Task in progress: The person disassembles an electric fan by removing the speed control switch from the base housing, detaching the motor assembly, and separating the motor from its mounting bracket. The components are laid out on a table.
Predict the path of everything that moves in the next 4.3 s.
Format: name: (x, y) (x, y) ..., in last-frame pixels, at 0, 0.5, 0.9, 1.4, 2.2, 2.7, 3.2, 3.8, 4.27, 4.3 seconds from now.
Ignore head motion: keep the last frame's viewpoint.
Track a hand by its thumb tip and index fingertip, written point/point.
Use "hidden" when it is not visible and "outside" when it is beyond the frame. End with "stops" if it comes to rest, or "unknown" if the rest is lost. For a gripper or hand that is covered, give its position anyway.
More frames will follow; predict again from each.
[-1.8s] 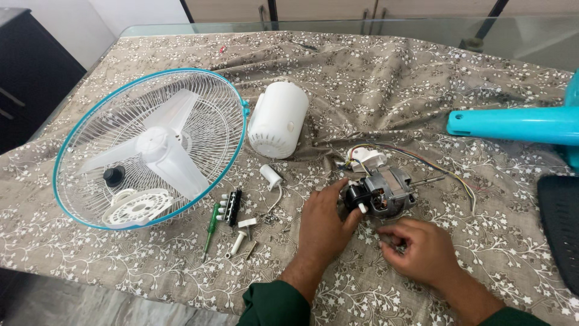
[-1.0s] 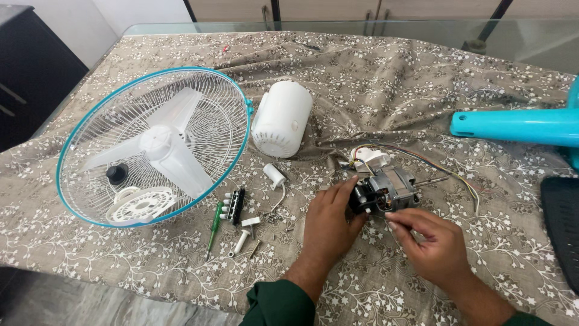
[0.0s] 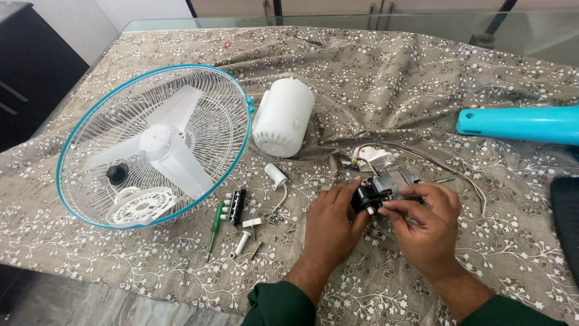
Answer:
left hand: (366, 214)/(357, 179) (367, 213)/(355, 179) (366, 211)/(354, 178) (365, 212)/(355, 179) (366, 214)/(357, 179) (368, 214)/(357, 181) (367, 214)/(358, 182) (368, 216)/(360, 182) (372, 219)/(359, 190) (372, 220)/(359, 190)
right hand: (382, 212)/(389, 206) (376, 205)/(384, 198) (375, 206)/(383, 200) (373, 204)/(385, 193) (380, 202)/(388, 197) (379, 207)/(385, 200) (377, 204)/(383, 200) (381, 206)/(389, 201) (380, 209)/(387, 205) (381, 210)/(388, 205)

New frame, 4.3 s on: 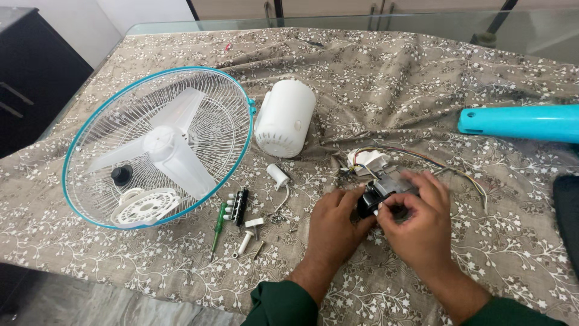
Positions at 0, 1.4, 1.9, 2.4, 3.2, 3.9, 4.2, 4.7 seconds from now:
small metal screw: hidden (399, 247) (392, 250) (400, 249) hidden hidden hidden (317, 248)
left hand: (375, 219)/(361, 190) (369, 216)/(360, 187) (372, 222)/(361, 185) (374, 231)/(365, 213) (293, 245)/(289, 231) (262, 245)/(252, 234) (273, 249)/(264, 233) (273, 249)/(260, 231)
right hand: (383, 209)/(390, 204) (405, 254)/(411, 252) (400, 256)/(403, 254) (406, 256)/(410, 254) (382, 270)/(381, 260) (371, 270)/(371, 257) (343, 265)/(341, 252) (319, 254)/(320, 246)

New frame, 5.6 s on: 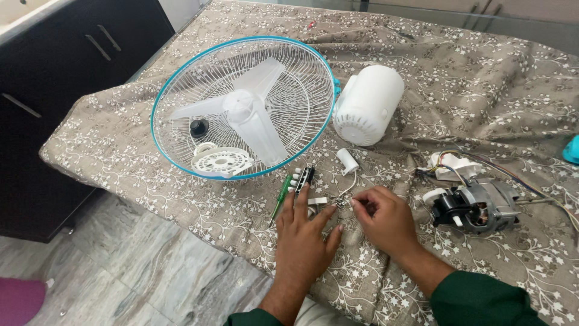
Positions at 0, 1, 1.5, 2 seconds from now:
left hand: (340, 227)/(332, 207) (372, 224)/(363, 194) (445, 227)/(469, 204) (446, 226)/(465, 201)
right hand: (354, 203)/(356, 199) (464, 254)/(462, 242) (470, 255)/(468, 243) (474, 246)/(475, 237)

